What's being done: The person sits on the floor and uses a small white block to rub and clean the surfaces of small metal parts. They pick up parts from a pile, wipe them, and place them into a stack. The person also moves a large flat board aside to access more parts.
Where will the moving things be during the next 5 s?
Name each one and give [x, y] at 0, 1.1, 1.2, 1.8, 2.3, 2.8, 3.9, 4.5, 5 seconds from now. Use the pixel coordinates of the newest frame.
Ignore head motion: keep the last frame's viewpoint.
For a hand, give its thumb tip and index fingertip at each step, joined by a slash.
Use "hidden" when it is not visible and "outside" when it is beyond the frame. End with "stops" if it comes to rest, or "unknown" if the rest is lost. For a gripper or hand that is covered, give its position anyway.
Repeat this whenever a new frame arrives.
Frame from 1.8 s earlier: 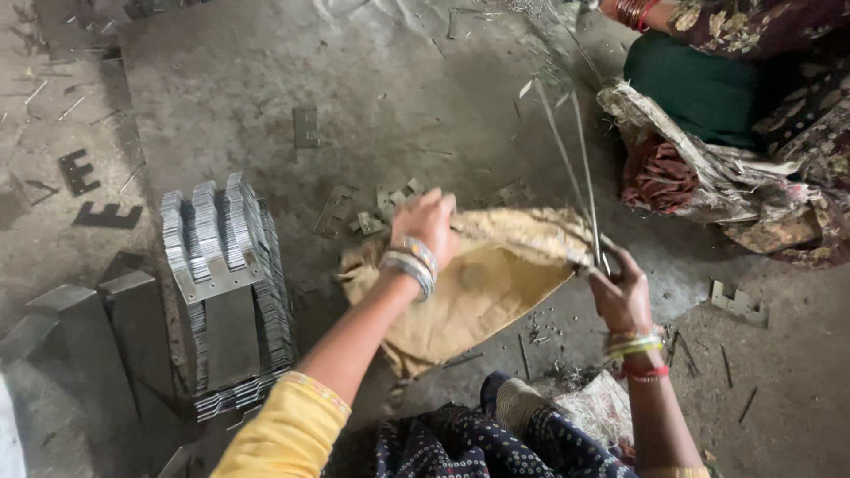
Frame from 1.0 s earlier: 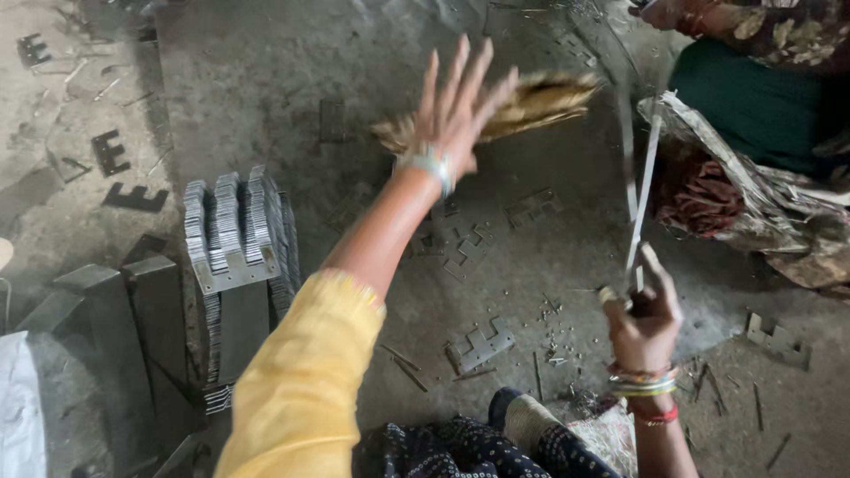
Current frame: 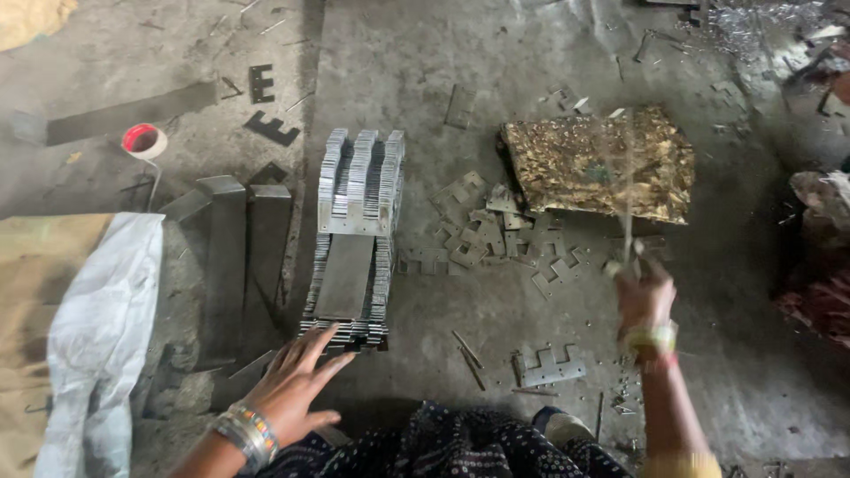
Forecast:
long thin metal tongs: [624, 199] [498, 141] [490, 137] [585, 271] [549, 160] [544, 160] [489, 189] [512, 295] [584, 311]
left hand: [338, 420]/[355, 348] [344, 435]/[351, 377] [341, 438]/[347, 381] [354, 416]/[367, 367] [341, 440]/[354, 389] [351, 439]/[365, 390] [348, 457]/[361, 407] [374, 441]/[391, 398] [424, 370]/[432, 356]
right hand: [615, 271]/[633, 252] [516, 185]/[533, 172] [511, 188]/[525, 172] [623, 341]/[626, 312] [556, 207]/[570, 203] [553, 218]/[566, 208] [517, 245]/[526, 230] [556, 370]/[565, 340] [625, 387]/[638, 362]

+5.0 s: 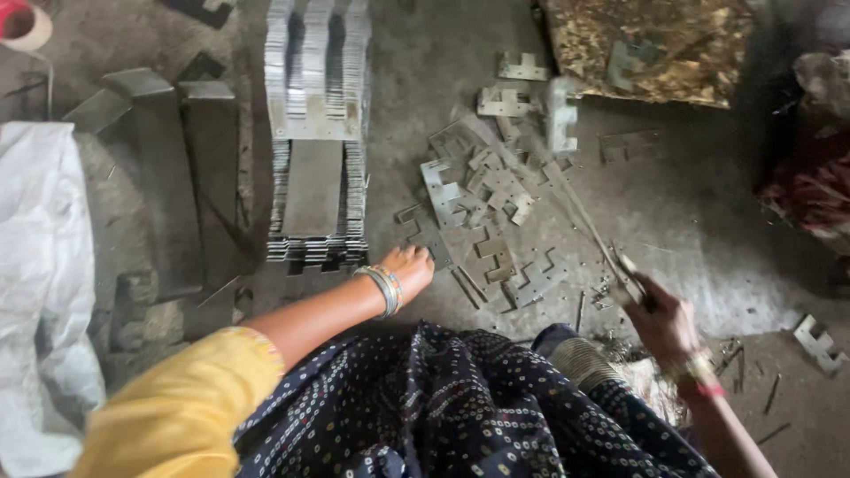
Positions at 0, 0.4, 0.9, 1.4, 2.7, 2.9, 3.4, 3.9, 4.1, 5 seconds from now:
long thin metal tongs: [584, 219] [585, 185] [679, 225] [706, 240] [708, 212] stops
bunch of notched metal plates: hidden hidden [448, 200] [446, 194] [470, 219] [461, 223] [448, 228] [453, 226] [456, 228] [459, 231]
left hand: [411, 283]/[419, 269] [435, 252]/[437, 240] [460, 264]/[457, 249] [450, 203]/[419, 186] [465, 235]/[461, 231] [462, 235]/[466, 225] [445, 221]/[453, 221] [445, 220]/[456, 224] [441, 215]/[453, 214] [437, 212]/[467, 219]
right hand: [618, 294]/[632, 269] [588, 261]/[599, 241] [662, 324]/[682, 301] [681, 332]/[703, 308] [553, 197]/[578, 182] [551, 198]/[556, 178] [510, 178]/[500, 158] [540, 193]/[530, 166] [536, 191]/[526, 171] [527, 185]/[510, 175]

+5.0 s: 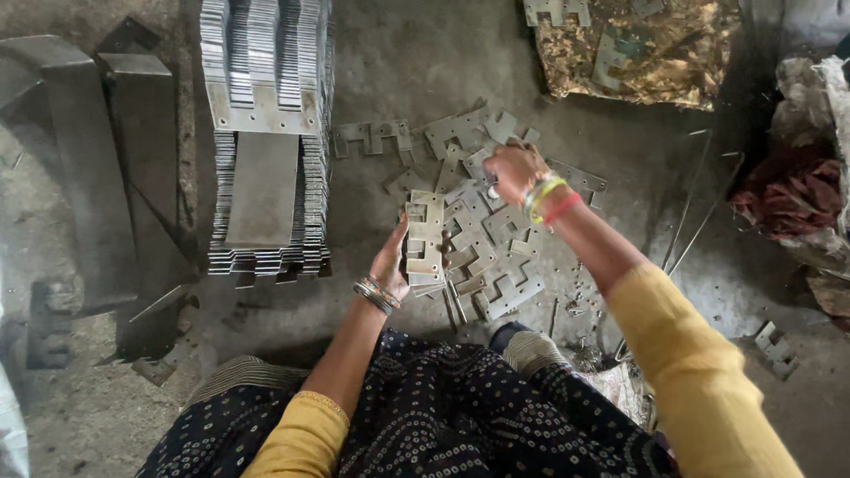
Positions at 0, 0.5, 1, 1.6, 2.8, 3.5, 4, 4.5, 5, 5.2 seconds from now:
bunch of notched metal plates: [425, 239] [421, 239] [415, 238] [405, 247] [402, 256] [398, 272] [404, 277] [395, 266] stops
left hand: [401, 215]/[434, 221] [391, 215]/[430, 221] [383, 218]/[417, 221] [357, 219]/[402, 216] [365, 221]/[404, 225] [355, 242]/[373, 244] [366, 250]/[392, 245] [360, 246]/[390, 242] [355, 242]/[390, 239] [380, 250]/[391, 246]
right hand: [502, 185]/[483, 173] [531, 218]/[512, 209] [469, 234]/[481, 200] [488, 214]/[490, 186] [477, 175]/[473, 144] [407, 209]/[373, 194] [414, 222]/[411, 193] [441, 214]/[435, 185] [468, 193]/[434, 179] [473, 178]/[446, 160]

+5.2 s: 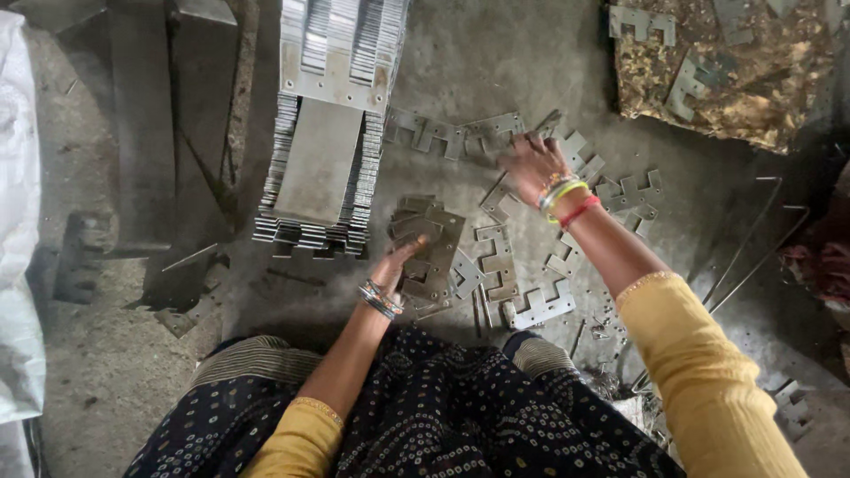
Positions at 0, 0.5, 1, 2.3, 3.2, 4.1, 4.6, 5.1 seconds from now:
bunch of notched metal plates: [429, 250] [418, 259] [416, 261] [441, 242] [350, 120] [353, 84] [329, 75] [329, 75]
E-shaped metal plate: [425, 134] [442, 145] hidden hidden hidden hidden hidden hidden
left hand: [417, 237]/[426, 234] [414, 244]/[426, 237] [379, 233]/[421, 231] [424, 231]/[441, 231] [319, 170]/[287, 38] [319, 114]/[284, 2] [473, 202]/[469, 183] [436, 201]/[446, 190]
right hand: [522, 181]/[498, 157] [455, 160]/[456, 129] [504, 143]/[492, 111] [473, 235]/[477, 188] [372, 160]/[399, 118] [357, 138]/[424, 55] [538, 211]/[552, 180] [531, 219]/[536, 193]

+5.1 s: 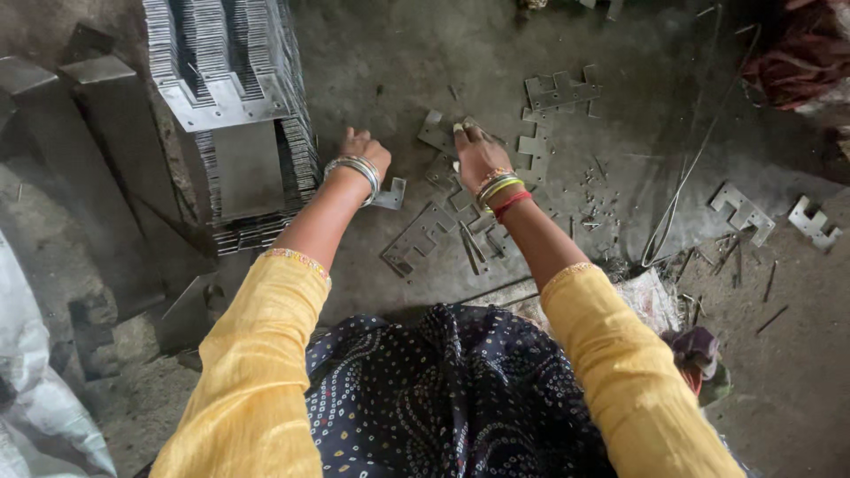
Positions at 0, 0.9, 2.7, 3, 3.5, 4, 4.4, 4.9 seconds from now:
tan and white woven sack: [33, 378] [33, 378] outside outside [39, 412] stops
small bunch of notched metal plates: [385, 194] [390, 164] hidden hidden outside [384, 125] [419, 173] [429, 180]
left hand: [373, 174]/[379, 160] [395, 155]/[384, 142] outside outside outside [398, 117]/[390, 99] [406, 141]/[427, 147] [404, 138]/[424, 140]

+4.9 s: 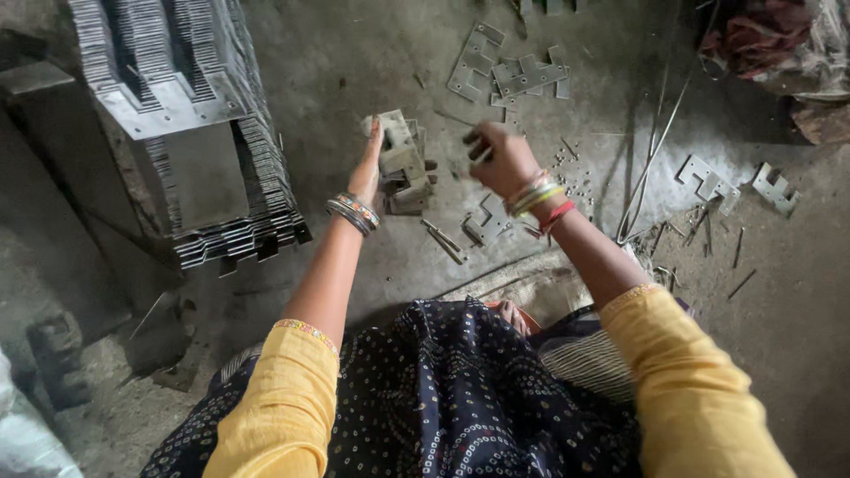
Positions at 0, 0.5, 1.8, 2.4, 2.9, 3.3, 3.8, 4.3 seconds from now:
small bunch of notched metal plates: [401, 162] [409, 174] [415, 147] [412, 159] [399, 162] [390, 166] [374, 120] [411, 165]
E-shaped metal plate: [475, 61] [475, 61] [475, 61] [480, 62] [442, 110] hidden hidden hidden
left hand: [371, 119]/[392, 120] [379, 134]/[426, 155] [389, 115]/[427, 129] [372, 125]/[399, 130] [357, 128]/[405, 139] [358, 132]/[378, 138] [334, 76]/[381, 89] [393, 130]/[417, 141]
right hand: [470, 173]/[470, 151] [485, 163]/[490, 154] [543, 114]/[538, 83] [481, 72]/[508, 61] [457, 134]/[446, 113] [490, 135]/[506, 122] [433, 253]/[439, 251] [574, 156]/[578, 150]

